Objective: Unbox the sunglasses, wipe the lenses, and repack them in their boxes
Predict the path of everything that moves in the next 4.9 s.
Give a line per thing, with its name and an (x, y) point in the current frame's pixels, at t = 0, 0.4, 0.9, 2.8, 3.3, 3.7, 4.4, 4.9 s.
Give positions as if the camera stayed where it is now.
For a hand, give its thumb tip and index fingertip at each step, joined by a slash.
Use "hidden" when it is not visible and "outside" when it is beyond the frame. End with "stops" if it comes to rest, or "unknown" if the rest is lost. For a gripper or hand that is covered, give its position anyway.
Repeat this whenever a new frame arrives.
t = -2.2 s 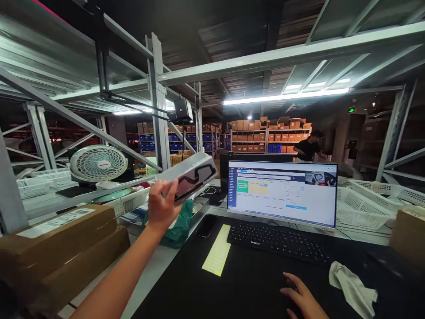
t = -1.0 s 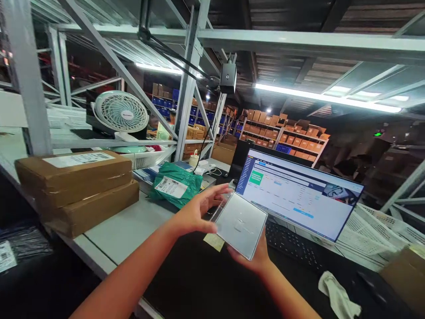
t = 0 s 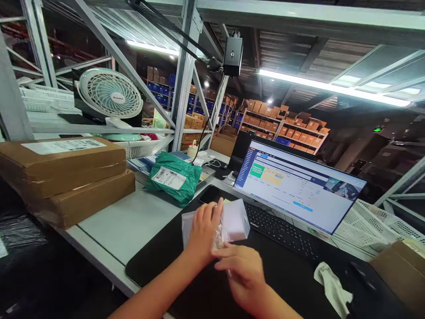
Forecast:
sunglasses box sleeve: (222, 223) (235, 267) (238, 273) (244, 293) (236, 295) (231, 311) (259, 300) (233, 236)
clear plastic wrap: (218, 232) (252, 236) (228, 213) (249, 252) (240, 238) (250, 266) (277, 277) (284, 270)
left hand: (222, 230)/(222, 201) (225, 295)/(243, 229) (213, 294)/(231, 238) (220, 269)/(216, 241) (221, 281)/(202, 249) (212, 301)/(203, 250) (231, 299)/(258, 261) (221, 246)/(232, 228)
right hand: (230, 265)/(217, 272) (269, 231)/(271, 233) (240, 191)/(240, 192) (238, 231)/(243, 245) (246, 233)/(249, 235) (272, 245)/(267, 233) (295, 288)/(285, 265) (314, 279)/(301, 270)

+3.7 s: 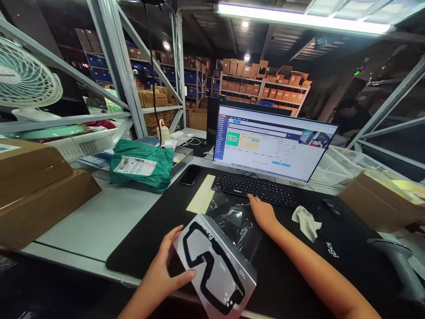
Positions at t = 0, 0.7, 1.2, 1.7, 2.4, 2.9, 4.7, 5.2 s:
sunglasses box sleeve: (214, 268) (235, 255) (208, 209) (213, 211) (200, 211) (200, 211) (200, 211) (210, 210)
clear plastic wrap: (236, 226) (256, 229) (261, 222) (257, 194) (190, 176) (198, 157) hidden hidden
green plastic mailer bag: (141, 166) (141, 166) (141, 166) (141, 166) (141, 166) (151, 174) (140, 189) (127, 192)
left hand: (194, 267)/(183, 227) (210, 260)/(233, 223) (198, 220)/(203, 202) (212, 238)/(208, 207) (163, 160)/(164, 155) (126, 163)/(125, 160) (108, 213)/(117, 211) (90, 212)/(95, 207)
right hand: (254, 204)/(248, 195) (271, 234)/(263, 218) (286, 223)/(276, 219) (282, 195)/(276, 189) (200, 179)/(188, 167) (203, 159)/(208, 143) unknown

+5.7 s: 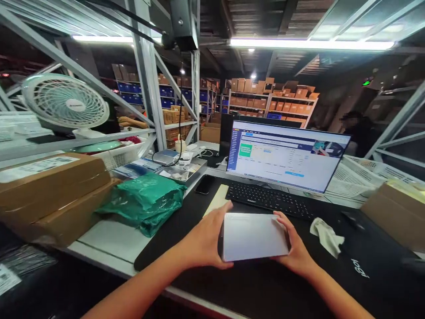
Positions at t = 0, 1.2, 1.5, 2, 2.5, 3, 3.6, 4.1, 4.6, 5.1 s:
sunglasses box sleeve: (255, 236) (255, 221) (258, 223) (250, 246) (250, 228) (249, 228) (241, 222) (234, 223) (192, 206) (212, 200)
silver inner box tray: hidden (284, 225) (291, 229) (313, 249) (291, 241) (291, 241) (288, 230) (288, 231) (293, 221) (291, 225)
left hand: (228, 267)/(227, 205) (223, 228)/(241, 233) (223, 230)/(239, 235) (225, 251)/(225, 213) (232, 205)/(235, 211) (228, 239)/(228, 205) (218, 234)/(221, 204) (208, 232)/(215, 204) (175, 209)/(172, 187) (207, 208)/(204, 175)
right hand: (270, 252)/(278, 216) (279, 222)/(282, 228) (291, 226)/(292, 232) (337, 260)/(313, 240) (296, 273)/(292, 216) (291, 261)/(289, 223) (299, 255)/(293, 217) (307, 257)/(298, 216) (312, 245)/(309, 216) (306, 242)/(311, 218)

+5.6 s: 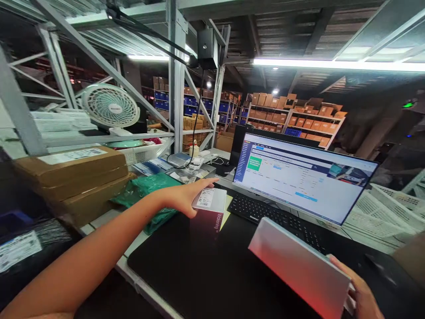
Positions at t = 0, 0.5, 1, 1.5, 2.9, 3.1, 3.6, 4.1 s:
silver inner box tray: (299, 270) (275, 294) (286, 283) (281, 281) (288, 279) (288, 279) (285, 243) (281, 221)
white paper inserts: hidden (295, 269) (295, 269) (296, 257) (274, 303) (274, 303) (276, 249) hidden
black zippered glasses case: hidden hidden hidden hidden (288, 246) (284, 249) (350, 232) (289, 242)
left hand: (194, 208)/(218, 180) (211, 236)/(234, 198) (241, 295)/(242, 299) (241, 309)/(241, 309) (249, 306)/(245, 310) (249, 303)/(244, 307) (258, 250)/(253, 254) (281, 268)/(278, 250)
right hand: (321, 303)/(336, 264) outside (308, 283)/(314, 254) (299, 257)/(297, 264) (296, 265)/(293, 242) (301, 277)/(294, 235) (335, 250)/(375, 238) (297, 263)/(310, 248)

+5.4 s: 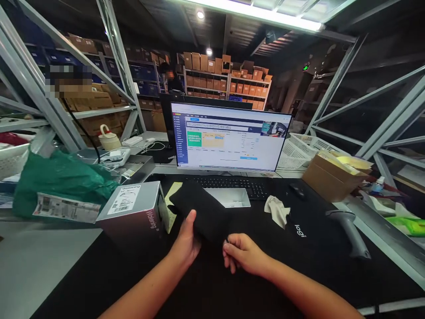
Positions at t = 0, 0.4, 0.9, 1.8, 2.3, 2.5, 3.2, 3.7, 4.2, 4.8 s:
black zippered glasses case: (203, 213) (212, 210) (212, 219) (213, 246) (217, 250) (224, 241) (234, 234) (230, 243) (226, 232) (226, 232)
gray drawstring sunglasses pouch: hidden hidden hidden (217, 233) (244, 206) (263, 191) (255, 196) (247, 203) (220, 213) (213, 203)
left hand: (194, 207)/(205, 206) (224, 229)/(206, 208) (223, 240)/(209, 208) (230, 257)/(224, 261) (229, 260)/(219, 274) (228, 252)/(215, 276) (221, 257)/(230, 236) (222, 267)/(231, 255) (214, 222)/(217, 211) (202, 218)/(205, 219)
right hand: (218, 245)/(223, 259) (238, 216)/(240, 233) (223, 210)/(218, 217) (228, 245)/(221, 227) (238, 213)/(240, 204) (258, 188)/(258, 184) (271, 206)/(258, 193) (256, 211)/(248, 201) (232, 211)/(223, 201) (232, 202)/(234, 192)

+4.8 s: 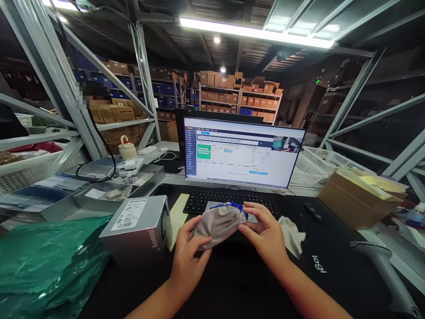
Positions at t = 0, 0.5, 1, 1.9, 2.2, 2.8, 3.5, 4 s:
gray drawstring sunglasses pouch: (219, 224) (216, 242) (208, 250) (212, 247) (209, 246) (213, 255) (216, 254) (221, 253)
left hand: (206, 240)/(210, 241) (209, 247)/(214, 238) (212, 253)/(218, 257) (214, 248)/(217, 246) (206, 241)/(212, 241) (216, 252)/(217, 252) (179, 230)/(185, 231) (221, 266)/(226, 248)
right hand: (240, 226)/(242, 213) (225, 255)/(224, 261) (222, 255)/(221, 253) (255, 206)/(261, 210) (258, 257)/(251, 247) (222, 254)/(215, 253) (240, 229)/(240, 228) (238, 230)/(239, 232)

